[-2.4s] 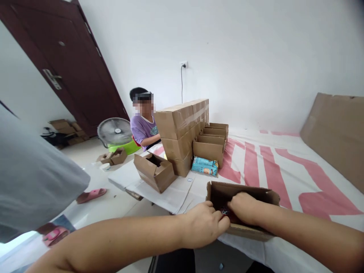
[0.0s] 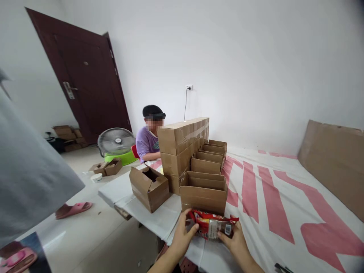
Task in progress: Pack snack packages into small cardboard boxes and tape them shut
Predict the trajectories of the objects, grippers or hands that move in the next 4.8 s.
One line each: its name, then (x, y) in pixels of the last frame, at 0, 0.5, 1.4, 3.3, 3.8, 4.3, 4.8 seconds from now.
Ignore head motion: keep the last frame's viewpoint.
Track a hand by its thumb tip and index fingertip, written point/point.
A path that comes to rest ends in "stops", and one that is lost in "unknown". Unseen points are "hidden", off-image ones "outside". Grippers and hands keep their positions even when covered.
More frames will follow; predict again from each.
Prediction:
small cardboard box: (204, 193) (228, 196) (211, 194) (205, 179) (207, 172) (209, 166) (209, 166)
red snack packet: (213, 225) (226, 224) (214, 227) (215, 220) (215, 220) (214, 221) (207, 186)
left hand: (195, 220)/(191, 209) (207, 218)/(205, 202) (199, 221)/(188, 201) (203, 182)/(200, 187) (205, 176)/(205, 177) (213, 180)/(213, 181) (206, 187)/(210, 177)

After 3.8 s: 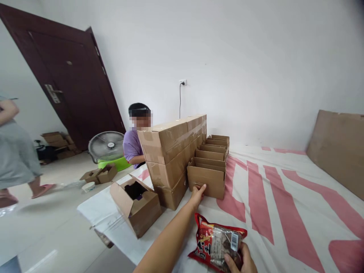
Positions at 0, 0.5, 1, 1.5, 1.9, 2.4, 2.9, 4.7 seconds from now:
red snack packet: (218, 245) (218, 245) (206, 198) (203, 199) stops
small cardboard box: (135, 206) (135, 206) (135, 206) (135, 206) (156, 221) (157, 216) (173, 232) (218, 262)
small cardboard box: hidden (113, 184) (113, 184) (113, 184) (113, 184) (117, 196) (120, 214) (152, 231)
left hand: (204, 185)/(204, 185) (214, 191)/(214, 191) (205, 199)/(210, 187) (219, 235)/(220, 210) (141, 204)/(140, 191) (145, 195)/(142, 191) (157, 207)/(153, 201) (212, 237)/(207, 216)

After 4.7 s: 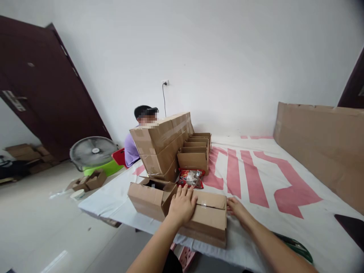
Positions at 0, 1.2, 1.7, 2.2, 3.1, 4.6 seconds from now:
small cardboard box: (204, 216) (215, 216) (215, 216) (215, 215) (212, 217) (205, 211)
green utility knife: (295, 246) (214, 181) (226, 184) (277, 221) (283, 234) (283, 234)
left hand: (195, 195)/(193, 185) (197, 208)/(196, 189) (197, 208)/(196, 189) (196, 205)/(195, 188) (194, 197)/(195, 188) (195, 196)/(195, 187)

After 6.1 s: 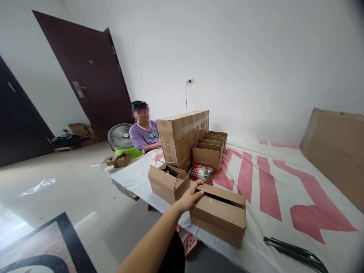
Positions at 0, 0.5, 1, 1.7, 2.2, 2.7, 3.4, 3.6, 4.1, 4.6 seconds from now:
small cardboard box: (218, 212) (218, 211) (219, 215) (224, 214) (227, 210) (225, 212) (207, 195) stops
purple tissue pack: hidden hidden (218, 211) (223, 212) hidden hidden (220, 144) (215, 144) (227, 151) (256, 201)
left hand: (204, 192)/(205, 183) (197, 184)/(197, 181) (194, 219)/(198, 217) (197, 211)/(196, 211) (207, 216)/(208, 211) (204, 216)/(204, 210) (212, 161)/(210, 154) (214, 145)/(210, 140) (214, 157)/(210, 144) (212, 222)/(213, 212)

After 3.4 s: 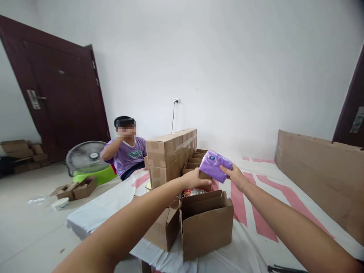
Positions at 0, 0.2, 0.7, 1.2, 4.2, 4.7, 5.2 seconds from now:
small cardboard box: (207, 225) (207, 225) (207, 225) (206, 222) (194, 192) (196, 185) (194, 182)
purple tissue pack: (216, 166) (209, 166) (224, 173) (255, 224) hidden hidden (234, 237)
left hand: (210, 185)/(206, 177) (210, 167)/(204, 161) (213, 181)/(207, 167) (214, 262)/(212, 247) (199, 200)/(192, 202) (200, 194)/(196, 193) (209, 193)/(206, 192)
right hand: (218, 166)/(220, 164) (212, 164)/(215, 162) (226, 177)/(228, 166) (256, 223)/(256, 222) unknown

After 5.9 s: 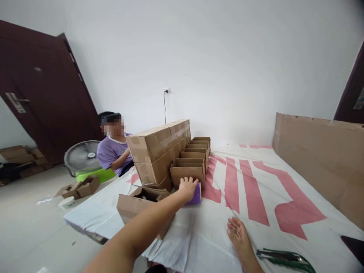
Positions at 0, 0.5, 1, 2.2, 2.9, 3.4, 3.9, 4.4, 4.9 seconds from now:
purple tissue pack: (193, 193) (184, 192) stops
small cardboard box: (143, 209) (143, 209) (143, 209) (172, 220) (209, 238) (207, 243) (203, 242) (204, 243) (205, 236)
left hand: (198, 198)/(200, 183) (194, 197)/(200, 191) (198, 203)/(200, 187) (165, 202)/(160, 195) (203, 212)/(193, 198) (197, 213)/(192, 203) (197, 210)/(193, 198) (198, 210)/(193, 199) (195, 209)/(191, 199)
right hand: (229, 228)/(232, 219) (228, 229)/(230, 222) (227, 230)/(230, 223) (225, 231)/(225, 227) (240, 225)/(231, 222) (208, 241)/(206, 220) (204, 253)/(209, 210) (220, 255)/(219, 210) (221, 244)/(214, 218)

